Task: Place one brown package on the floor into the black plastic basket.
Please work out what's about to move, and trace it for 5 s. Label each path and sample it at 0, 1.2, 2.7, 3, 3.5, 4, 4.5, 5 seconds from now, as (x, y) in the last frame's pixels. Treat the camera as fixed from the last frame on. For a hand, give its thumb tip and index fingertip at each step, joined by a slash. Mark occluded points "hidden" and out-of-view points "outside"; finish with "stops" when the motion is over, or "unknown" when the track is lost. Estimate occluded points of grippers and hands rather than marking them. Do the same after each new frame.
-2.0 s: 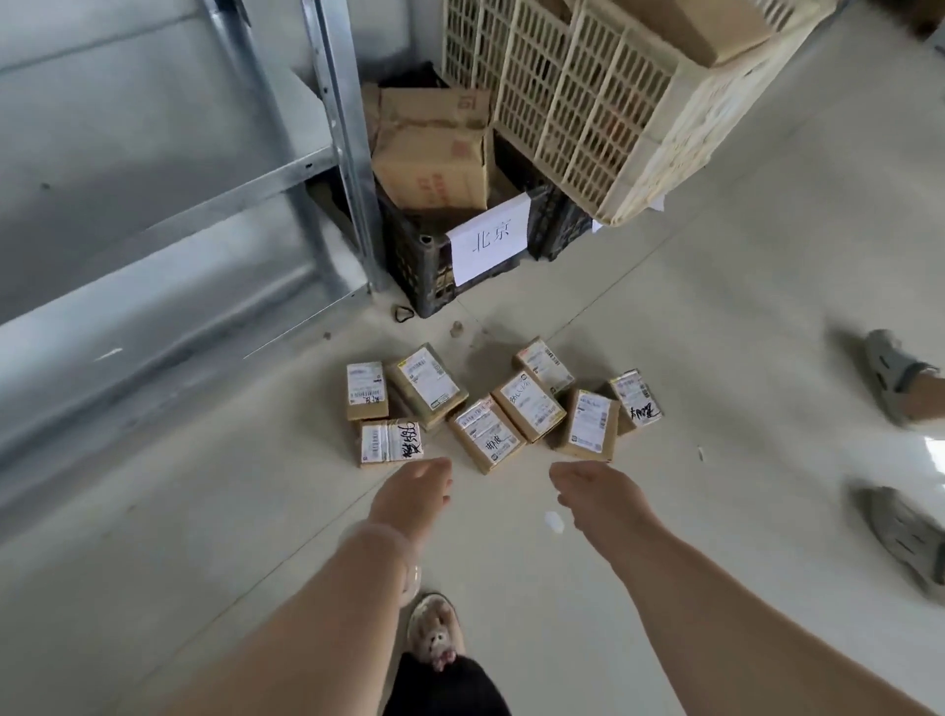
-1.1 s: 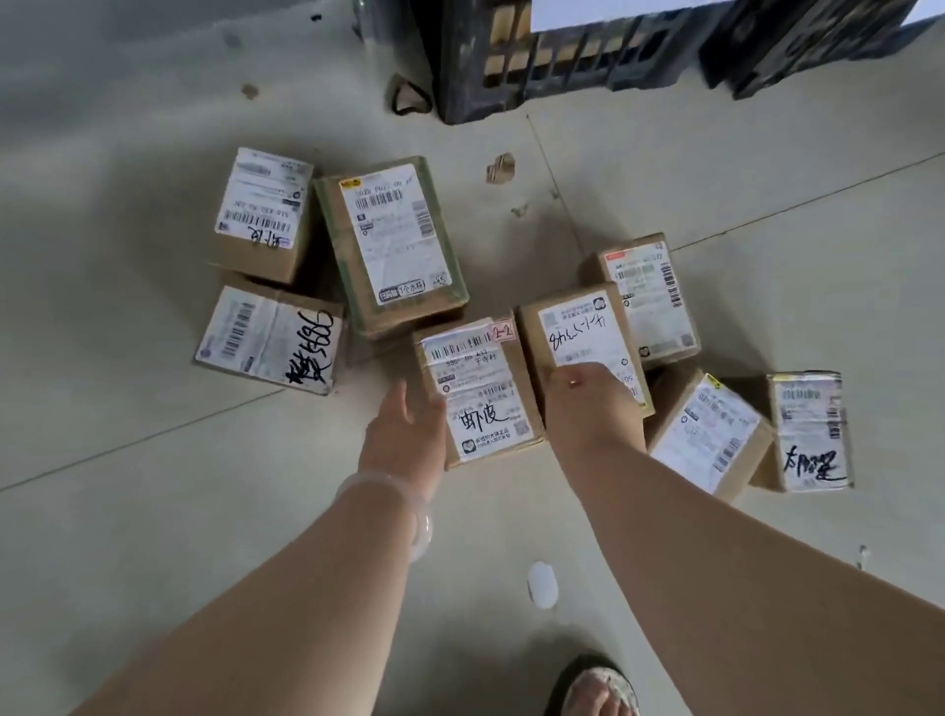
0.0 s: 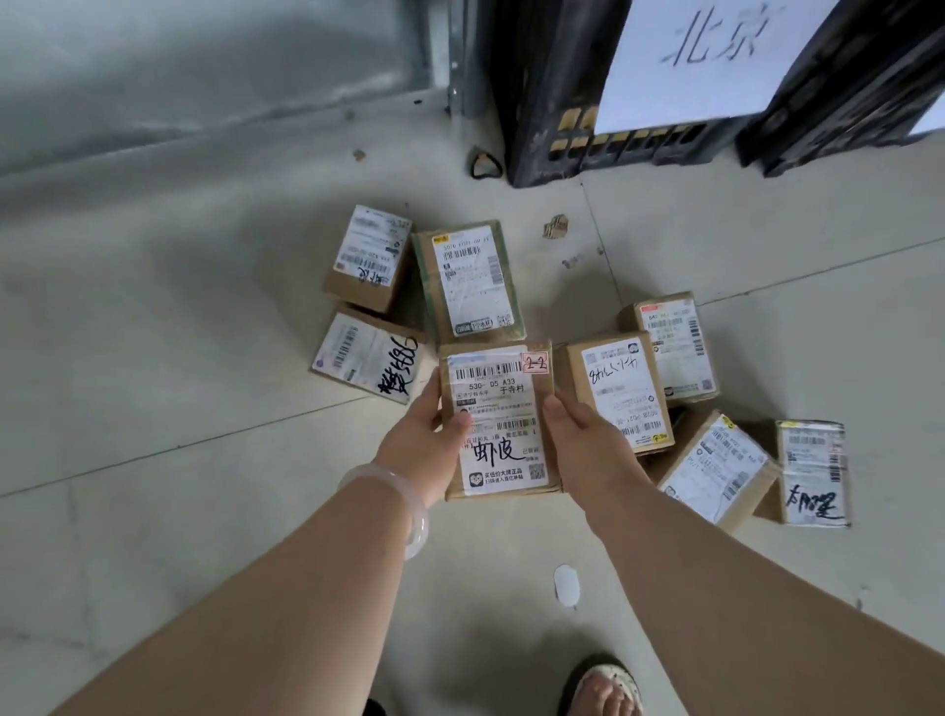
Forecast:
brown package with red 2-2 sticker: (498, 419) hidden hidden hidden hidden outside outside outside

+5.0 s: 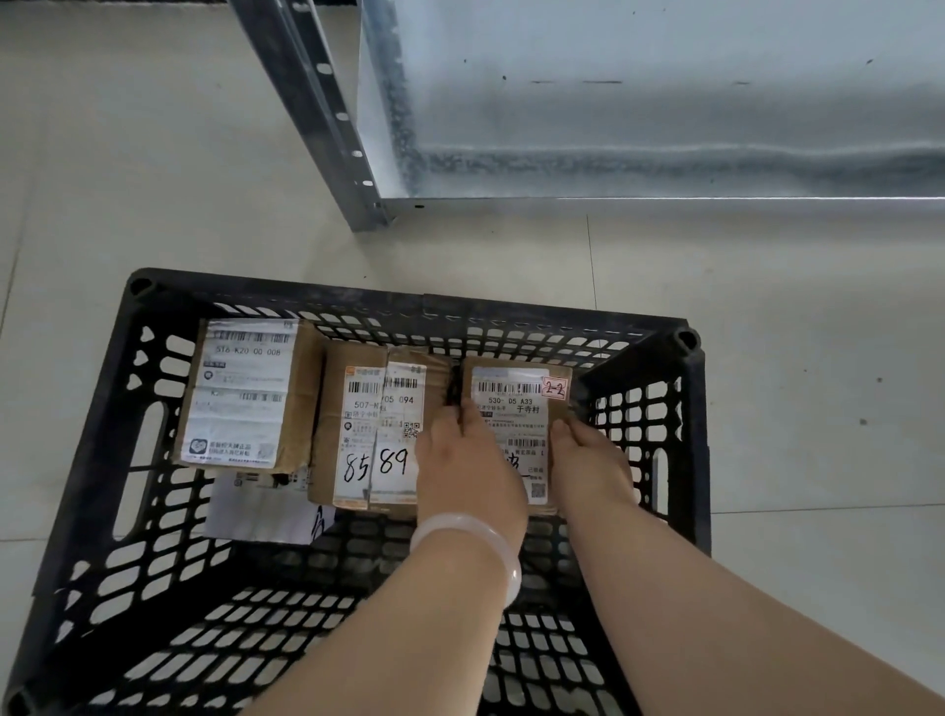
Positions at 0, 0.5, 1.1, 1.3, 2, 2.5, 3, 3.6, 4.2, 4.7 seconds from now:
left hand: (487, 450)/(461, 384) (513, 491)/(459, 414) (494, 433)/(484, 418) (494, 378)/(503, 410) unknown
right hand: (562, 415)/(549, 407) (527, 426)/(522, 418) (570, 437)/(575, 412) (651, 414)/(630, 397) unknown

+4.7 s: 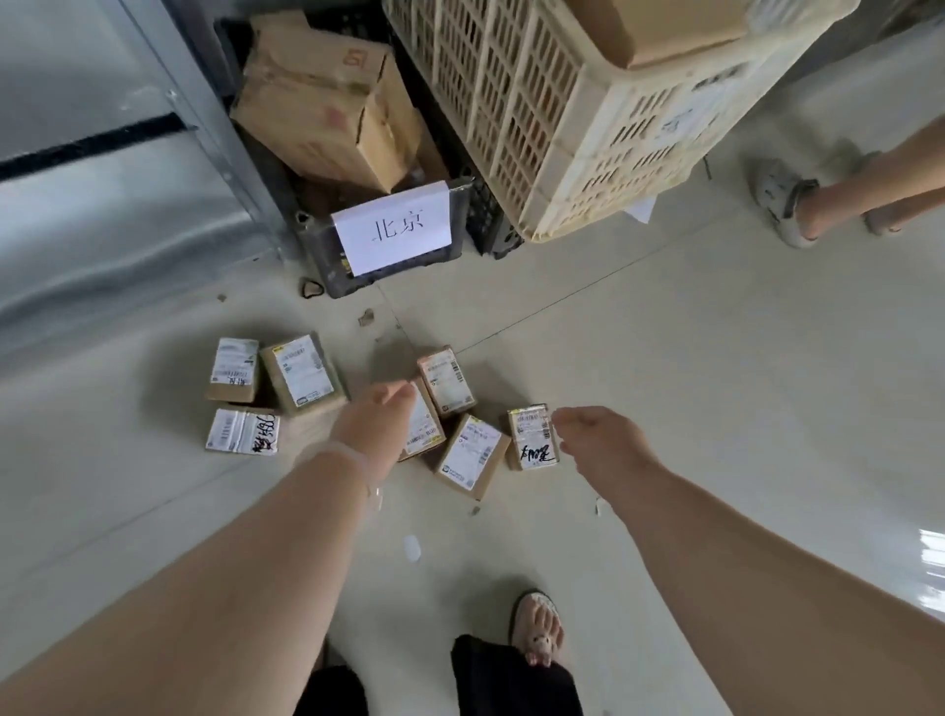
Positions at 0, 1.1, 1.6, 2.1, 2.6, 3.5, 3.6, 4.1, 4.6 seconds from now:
brown package with yellow-cornered printed label: (472, 453) (472, 483) (405, 467) outside hidden hidden hidden hidden hidden
left hand: (409, 395)/(406, 390) (443, 484)/(445, 480) (364, 492)/(360, 451) outside unknown
right hand: (559, 418)/(553, 438) (491, 478)/(493, 457) (438, 448)/(433, 413) outside unknown

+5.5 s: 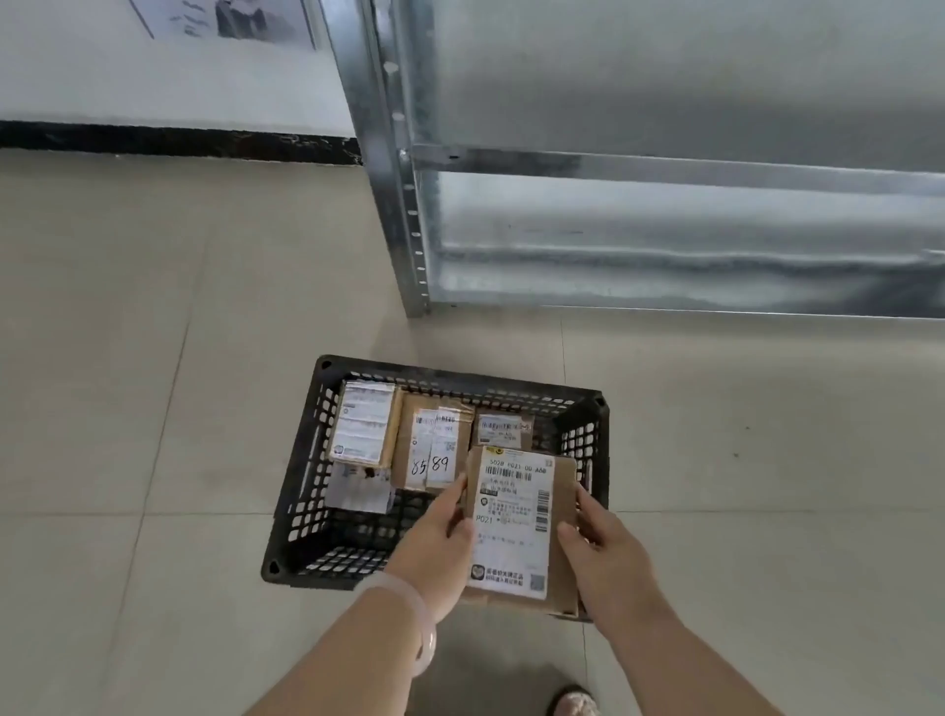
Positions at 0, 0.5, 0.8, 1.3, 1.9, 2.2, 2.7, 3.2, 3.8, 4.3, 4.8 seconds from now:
brown package with yellow-cornered printed label: (518, 528) (514, 462) (508, 448) (506, 444) stops
left hand: (471, 513)/(481, 466) (479, 456)/(483, 425) (476, 441)/(474, 415) (471, 438)/(475, 412) (556, 468)/(541, 449) outside unknown
right hand: (564, 528)/(572, 484) (546, 460)/(551, 431) (536, 448)/(548, 419) (533, 444)/(545, 417) (689, 524)/(672, 543) outside unknown

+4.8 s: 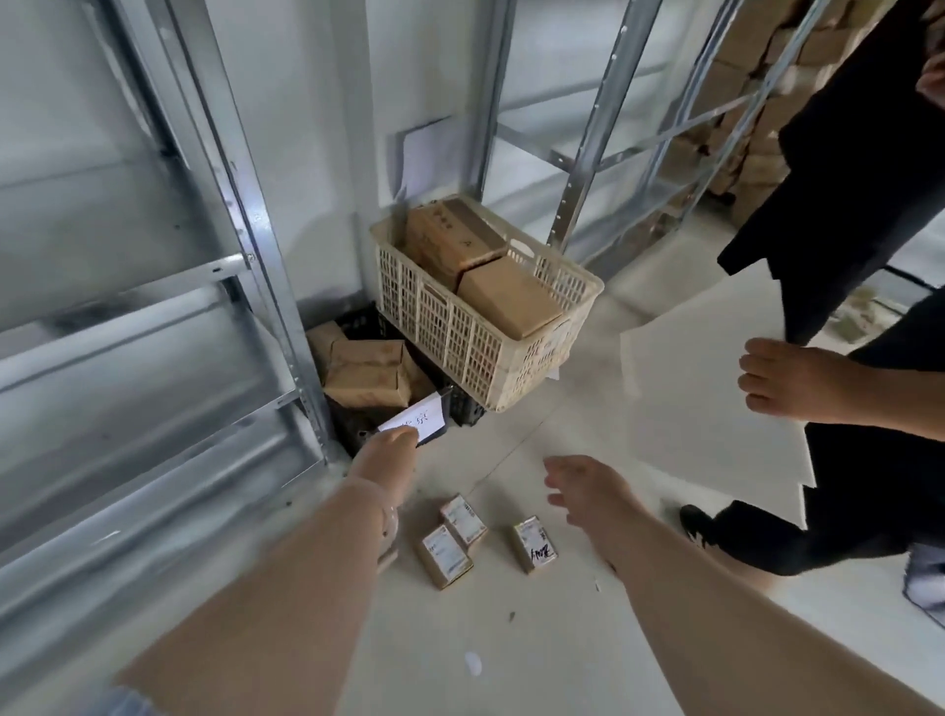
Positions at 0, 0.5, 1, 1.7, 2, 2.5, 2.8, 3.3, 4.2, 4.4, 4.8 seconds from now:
brown package with handwritten 4-1-7748: (444, 555) (444, 555) (444, 555) (440, 557) (432, 552) (366, 537) (306, 610) outside hidden hidden hidden
left hand: (412, 436)/(412, 434) (404, 432)/(417, 430) (404, 505)/(394, 506) (426, 563)/(421, 554) (417, 562)/(404, 552) (346, 562)/(323, 548) (284, 658)/(242, 650) outside unknown
right hand: (547, 463)/(538, 470) (486, 410)/(482, 417) (458, 476)/(459, 485) (452, 547)/(450, 538) (445, 540)/(442, 531) (380, 513)/(372, 501) (326, 572)/(307, 561) outside unknown

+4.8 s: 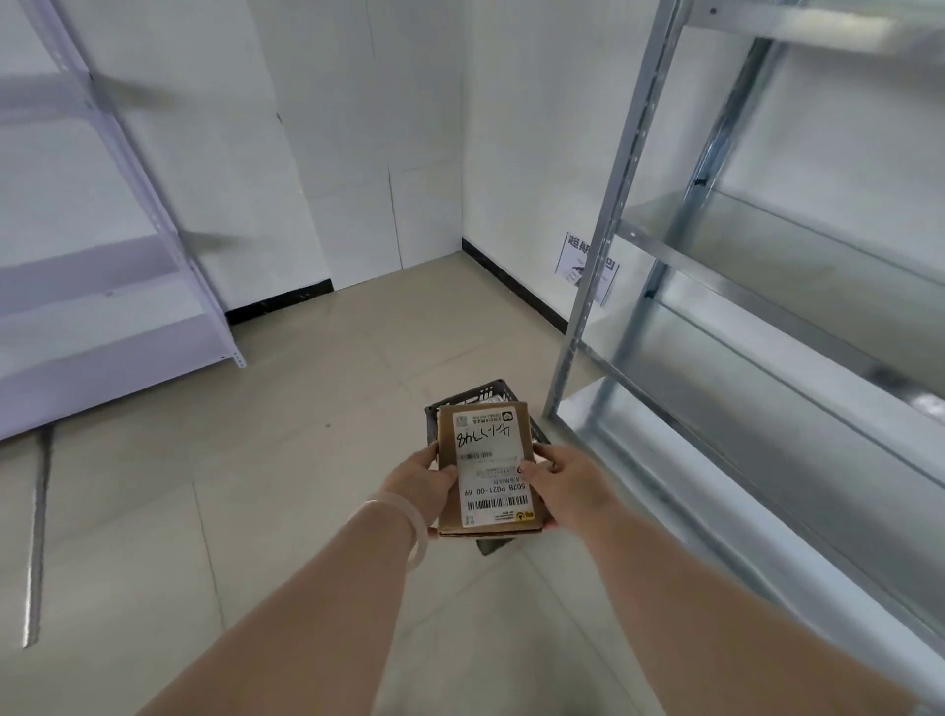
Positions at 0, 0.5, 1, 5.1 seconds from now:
brown package with handwritten 4-1-7748: (489, 468) (469, 333) (502, 318) (448, 423)
left hand: (454, 465)/(444, 438) (450, 334)/(457, 324) (487, 323)/(495, 319) unknown
right hand: (519, 465)/(523, 445) (494, 350)/(503, 345) (519, 337)/(530, 337) (459, 443)/(465, 443)

